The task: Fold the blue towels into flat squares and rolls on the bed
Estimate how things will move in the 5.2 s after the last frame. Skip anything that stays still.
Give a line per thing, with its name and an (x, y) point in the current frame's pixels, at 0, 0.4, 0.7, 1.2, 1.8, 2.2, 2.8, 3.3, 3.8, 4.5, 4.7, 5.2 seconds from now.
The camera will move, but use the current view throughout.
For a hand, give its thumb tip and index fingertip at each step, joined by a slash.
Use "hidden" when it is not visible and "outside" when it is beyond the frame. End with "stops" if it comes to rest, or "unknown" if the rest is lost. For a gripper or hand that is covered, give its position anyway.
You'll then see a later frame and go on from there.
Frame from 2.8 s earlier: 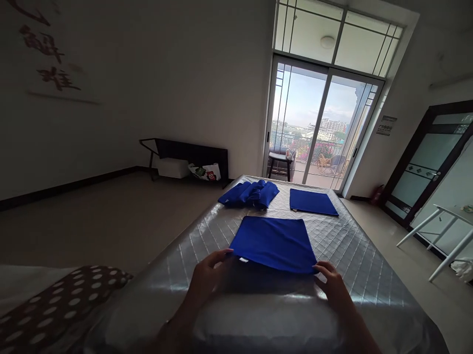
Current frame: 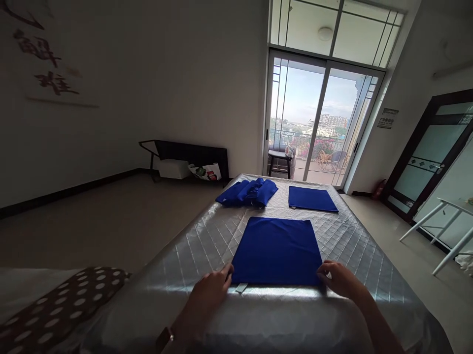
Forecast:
right hand: (318, 270)/(313, 276) (301, 251)/(304, 240) (303, 251)/(307, 240) (301, 241)/(304, 232) (299, 227)/(303, 221) stops

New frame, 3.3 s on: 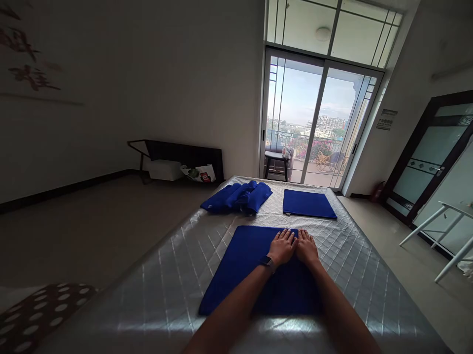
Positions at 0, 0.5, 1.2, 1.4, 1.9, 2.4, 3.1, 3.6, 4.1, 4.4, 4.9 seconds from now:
left hand: (285, 242)/(285, 234) (253, 233)/(246, 225) (253, 232)/(243, 224) (272, 231)/(264, 223) (271, 236)/(267, 227) (248, 234)/(240, 226) (298, 243)/(294, 235) (252, 238)/(245, 228) (251, 238)/(244, 228) (251, 238)/(243, 229) (267, 235)/(263, 227)

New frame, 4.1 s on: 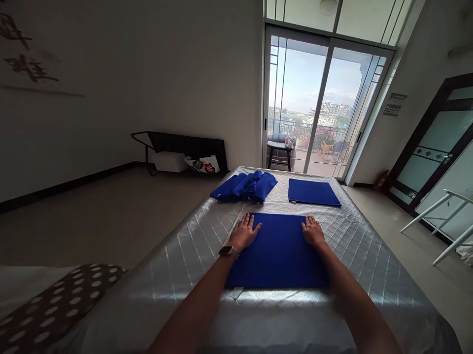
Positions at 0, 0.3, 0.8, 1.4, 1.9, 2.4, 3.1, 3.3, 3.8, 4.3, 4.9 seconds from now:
left hand: (260, 224)/(252, 215) (259, 224)/(252, 216) (275, 222)/(270, 214) (267, 221)/(264, 213) (259, 220)/(254, 212) (267, 218)/(259, 211) (265, 221)/(261, 214) (258, 221)/(254, 213) (259, 220)/(252, 212) (295, 227)/(294, 218) (259, 220)/(251, 213)

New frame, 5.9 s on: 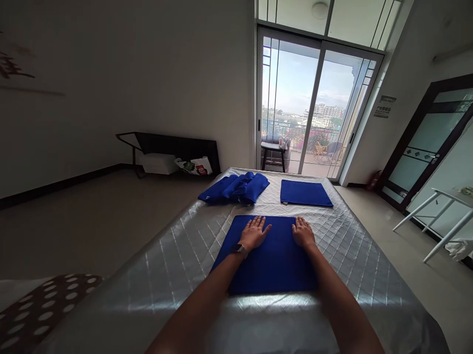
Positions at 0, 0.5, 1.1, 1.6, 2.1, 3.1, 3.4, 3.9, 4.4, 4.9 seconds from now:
left hand: (269, 226)/(264, 218) (251, 224)/(244, 215) (250, 224)/(242, 216) (291, 240)/(290, 231) (249, 233)/(241, 224) (284, 248)/(281, 235) (250, 251)/(241, 237) (247, 252)/(238, 238) (290, 257)/(282, 242) (238, 254)/(227, 241)
right hand: (292, 224)/(295, 217) (292, 224)/(296, 216) (292, 229)/(296, 221) (293, 232)/(295, 222) (293, 229)/(297, 220) (293, 239)/(298, 229) (293, 238)/(298, 228) (294, 256)/(299, 242) stops

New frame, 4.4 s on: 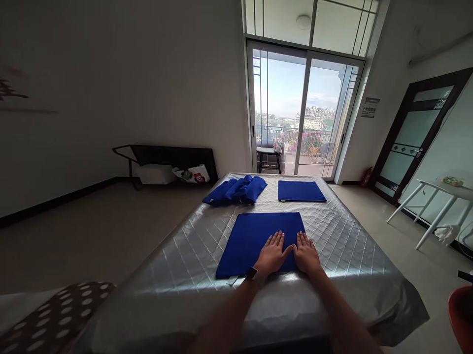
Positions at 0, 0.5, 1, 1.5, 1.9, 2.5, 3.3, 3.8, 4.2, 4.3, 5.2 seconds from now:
blue square towel: (267, 243) (267, 243) (267, 243) (267, 243) (267, 243) (266, 241) (265, 237) (266, 232) (266, 232) (266, 232) (288, 231)
left hand: (289, 245)/(282, 235) (243, 247)/(232, 237) (247, 244)/(238, 235) (277, 254)/(275, 242) (231, 271)/(238, 258) (220, 278)/(222, 279) (224, 275)/(224, 276) (220, 260)/(225, 259) (215, 259)/(223, 253) (213, 258)/(222, 252) (233, 214)/(240, 212)
right hand: (292, 244)/(296, 233) (293, 244)/(297, 233) (293, 251)/(296, 239) (292, 251)/(296, 239) (292, 251)/(296, 239) (311, 271)/(305, 272) (306, 245)/(303, 245) (309, 242)/(306, 242) (314, 243)/(309, 239) (316, 242)/(310, 238) (351, 213)/(346, 205)

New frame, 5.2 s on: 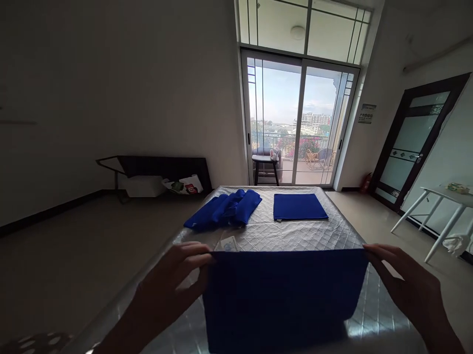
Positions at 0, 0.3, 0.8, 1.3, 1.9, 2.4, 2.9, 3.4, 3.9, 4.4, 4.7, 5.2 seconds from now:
blue square towel: (282, 297) (300, 243) (298, 183) (298, 206) (298, 206) (298, 209) (294, 261) (295, 258) (294, 254) stops
blue square towel: (299, 206) (299, 206) (299, 206) hidden hidden (299, 223) (297, 300) (313, 282) stops
left hand: (206, 264)/(216, 260) (261, 198)/(261, 196) (273, 188)/(274, 188) (273, 219)/(277, 219) (275, 220)/(279, 219) (271, 224)/(274, 226) (248, 303)/(257, 304) (260, 298)/(255, 299) (258, 297)/(257, 296) (261, 289)/(262, 291) (261, 298)/(256, 300) (255, 290)/(260, 293)
right hand: (368, 257)/(360, 244) (336, 196)/(334, 198) (329, 188)/(327, 187) (326, 217)/(322, 217) (325, 218)/(322, 218) (330, 218)/(326, 220) (348, 290)/(341, 293) (346, 270)/(340, 273) (344, 257)/(336, 258) (340, 240)/(332, 239) (339, 240)/(331, 240) (343, 248)/(335, 249)

